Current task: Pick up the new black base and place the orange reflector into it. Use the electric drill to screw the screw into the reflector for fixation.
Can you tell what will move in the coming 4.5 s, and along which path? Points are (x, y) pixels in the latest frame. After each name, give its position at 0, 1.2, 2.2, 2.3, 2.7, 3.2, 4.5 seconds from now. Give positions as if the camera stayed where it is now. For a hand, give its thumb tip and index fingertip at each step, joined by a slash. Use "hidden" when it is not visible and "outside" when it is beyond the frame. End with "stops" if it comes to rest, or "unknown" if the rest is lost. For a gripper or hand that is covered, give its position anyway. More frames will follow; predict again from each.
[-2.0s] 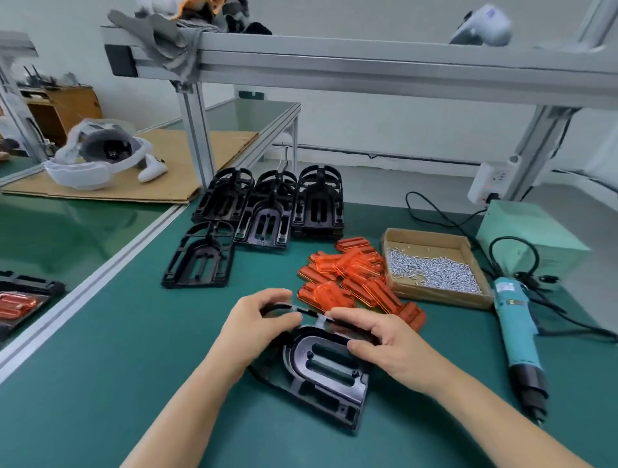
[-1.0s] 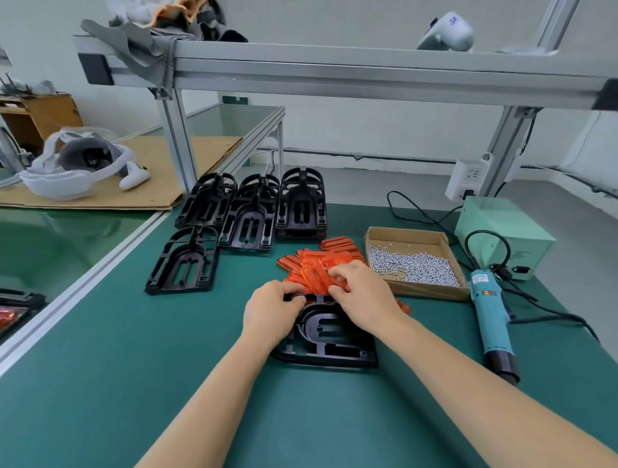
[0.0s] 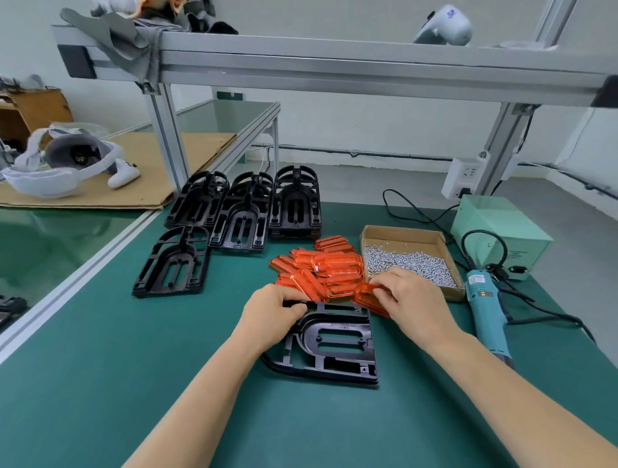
black plastic base: (323, 344) (325, 346) (330, 348) (333, 348) stops
orange reflector: (372, 299) (350, 332) (344, 340) (345, 342) (345, 349) (347, 348) (357, 342)
teal electric drill: (488, 317) (488, 317) (488, 317) (488, 317) (488, 317) (492, 327) (513, 251)
left hand: (303, 302)/(312, 298) (289, 310)/(315, 300) (334, 340)/(335, 310) (337, 342)/(338, 313) (337, 344)/(338, 324) (338, 344)/(340, 321) (398, 274)/(402, 276)
right hand: (374, 286)/(367, 281) (342, 316)/(338, 317) (366, 340)/(359, 327) (363, 351)/(355, 332) (364, 353)/(353, 340) (439, 306)/(460, 281) (474, 244)/(484, 229)

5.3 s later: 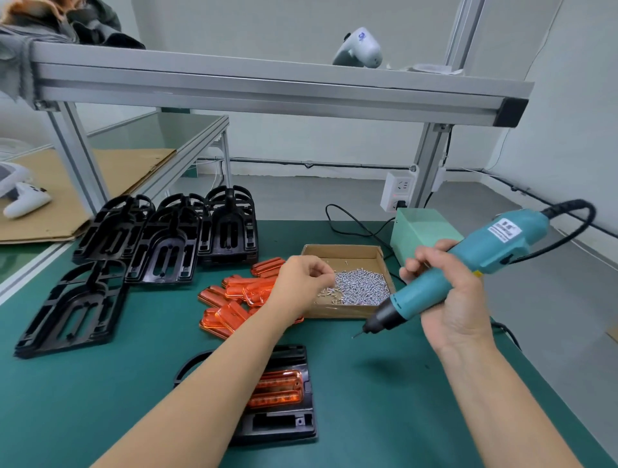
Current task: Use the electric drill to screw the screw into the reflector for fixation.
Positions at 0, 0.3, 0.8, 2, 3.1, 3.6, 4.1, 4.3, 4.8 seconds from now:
teal electric drill: (454, 270) (464, 262) (430, 266) (373, 282) (301, 290) (297, 297) (415, 245) (452, 265) (470, 283)
small silver screw: hidden (310, 294) (291, 325) (289, 379) (276, 394) (273, 398) hidden hidden hidden
left hand: (334, 279)/(333, 280) (311, 303)/(313, 293) (288, 333)/(298, 321) (283, 406)/(292, 377) (287, 433)/(305, 386) (288, 433)/(303, 387) (295, 437)/(303, 393) (314, 322)/(319, 316) (332, 288)/(339, 292)
right hand: (419, 251)/(441, 250) (435, 238)/(454, 238) (410, 233)/(432, 234) (337, 275)/(355, 264) (276, 299)/(286, 284) (271, 308)/(280, 295) (371, 237)/(389, 228) (412, 241)/(432, 249) (432, 257)/(454, 269)

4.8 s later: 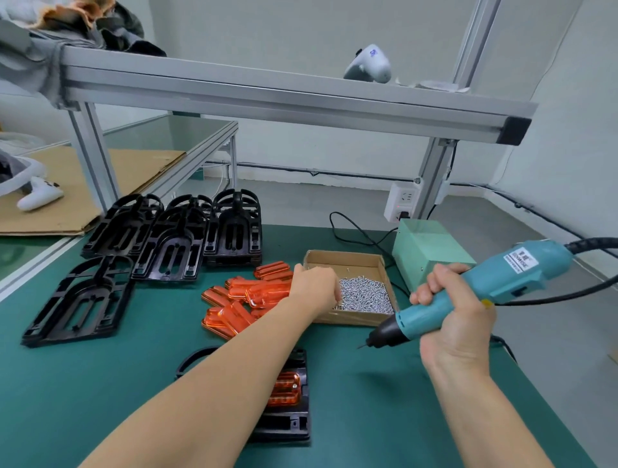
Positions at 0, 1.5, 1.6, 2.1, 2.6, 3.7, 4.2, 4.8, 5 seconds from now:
teal electric drill: (468, 292) (461, 288) (450, 287) (423, 289) (413, 290) (363, 270) (314, 284) (281, 279) (273, 275)
small silver screw: hidden (284, 328) (278, 335) (273, 353) (267, 355) (232, 368) (221, 390) (213, 396) (214, 396)
left hand: (333, 293)/(340, 298) (281, 337)/(293, 329) (276, 343)/(286, 334) (276, 361)/(283, 355) (270, 362)/(278, 355) (206, 375)/(206, 340) (226, 387)/(233, 351) stops
right hand: (432, 267)/(453, 279) (429, 257)/(445, 265) (426, 256)/(442, 265) (404, 254)/(419, 263) (393, 260)/(412, 266) (316, 264)/(333, 261) (269, 287)/(282, 281) (233, 293)/(245, 287) (224, 292)/(237, 285)

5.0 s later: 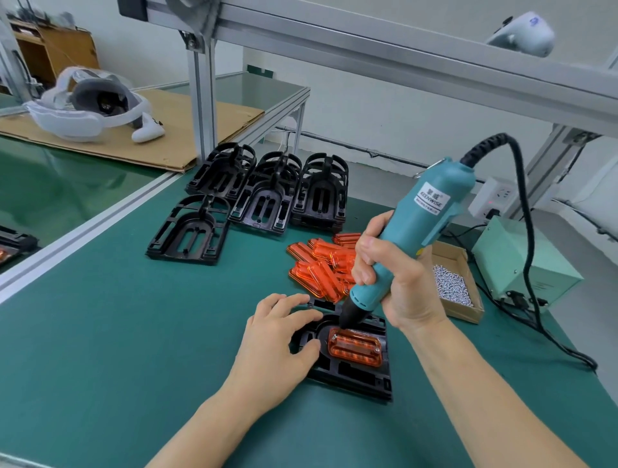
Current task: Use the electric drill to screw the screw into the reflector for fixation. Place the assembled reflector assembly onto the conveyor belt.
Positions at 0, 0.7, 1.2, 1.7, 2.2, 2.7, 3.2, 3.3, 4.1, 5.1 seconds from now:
black plastic base: (333, 349) (335, 347) (334, 348) (334, 348) (336, 347) (337, 346) (337, 347) (337, 348) (334, 346) (217, 280)
orange reflector: (354, 347) (354, 347) (354, 347) (354, 347) (354, 347) (354, 347) (354, 347) (354, 347) (352, 347) (230, 291)
teal electric drill: (408, 239) (371, 236) (390, 241) (454, 247) (513, 335) (473, 353) stops
left hand: (318, 333)/(326, 304) (319, 334)/(326, 305) (317, 333)/(326, 305) (317, 333)/(325, 308) (315, 333)/(324, 309) (314, 336)/(324, 311) (314, 337)/(323, 312) (316, 340)/(324, 313) (329, 381)/(319, 298) (219, 288)/(174, 246)
right hand: (352, 246)/(369, 241) (323, 248)/(336, 248) (341, 251)/(352, 254) (404, 239)/(424, 242) (475, 312)/(490, 312) (417, 342)/(453, 333) (425, 341)/(447, 323) (429, 340)/(448, 319) (349, 325)/(348, 299) (252, 273)/(257, 244)

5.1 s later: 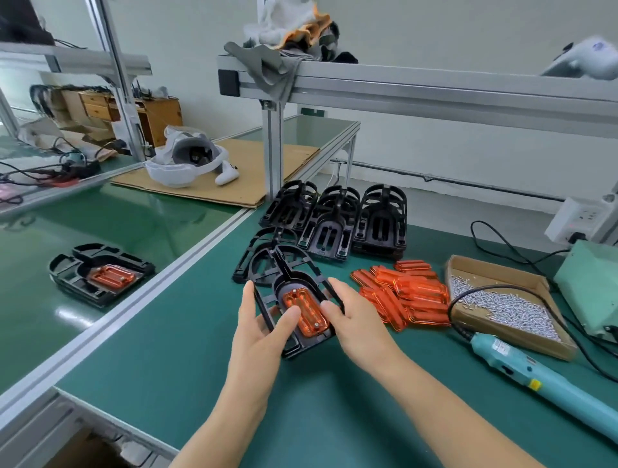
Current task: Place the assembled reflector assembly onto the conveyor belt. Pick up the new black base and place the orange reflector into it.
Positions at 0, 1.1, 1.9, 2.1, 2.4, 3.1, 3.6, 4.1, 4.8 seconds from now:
black plastic base: (295, 301) (30, 313) (57, 293) (66, 289) (65, 287) (70, 295) stops
orange reflector: (305, 312) (39, 316) (67, 299) (76, 296) stops
black plastic base: (261, 253) (261, 253) (261, 253) (261, 253) (261, 253) (261, 253) (269, 251) (271, 255) (349, 297)
black plastic base: (329, 226) (329, 226) (329, 226) (329, 226) (329, 226) (329, 226) (329, 226) (329, 226) (336, 237)
left hand: (299, 308)/(260, 271) (4, 317)/outside (32, 313)/outside (41, 309)/outside (45, 303)/outside (201, 255)/(188, 238) (250, 259)/(232, 245) (248, 264)/(235, 242) (333, 301)/(313, 270)
right hand: (323, 296)/(326, 270) (90, 325)/(68, 285) (102, 316)/(84, 274) (107, 310)/(90, 273) (102, 307)/(92, 275) (264, 260)/(275, 232) (277, 272)/(297, 251) (289, 270)/(294, 256) (381, 319)/(383, 283)

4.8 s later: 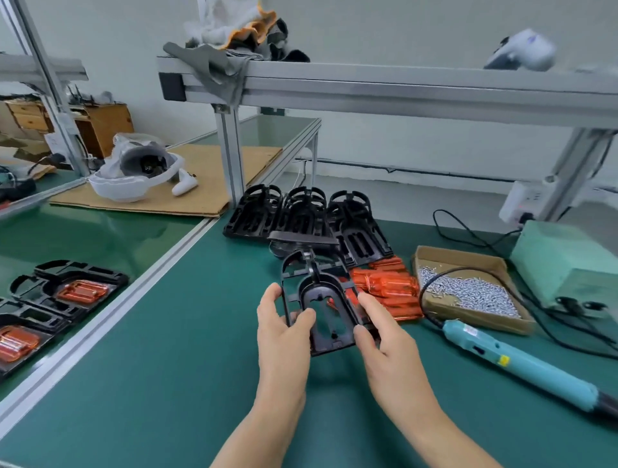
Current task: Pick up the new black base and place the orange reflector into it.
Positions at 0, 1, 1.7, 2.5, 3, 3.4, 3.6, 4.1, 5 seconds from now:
black plastic base: (323, 304) (380, 385) (384, 394) (359, 380) (363, 368) (390, 381) (390, 386) (390, 386) (380, 378)
black plastic base: (304, 242) (280, 268) (277, 274) stops
orange reflector: hidden hidden hidden (396, 310) (438, 357) (422, 349) (420, 347) (408, 338) (403, 376)
left hand: (307, 310)/(283, 280) (268, 279)/(250, 268) (353, 345)/(327, 313) (289, 319)/(303, 307) (308, 322)/(309, 304) (367, 326)/(380, 316) (407, 366)/(411, 320) (398, 334)/(415, 318) (342, 324)/(362, 315)
right hand: (357, 323)/(355, 285) (426, 388)/(407, 350) (367, 307)/(361, 287) (402, 326)/(409, 313) (445, 383)/(461, 383) (447, 362)/(448, 369) (444, 361)/(441, 368) (414, 371)/(416, 374) (423, 364)/(411, 362)

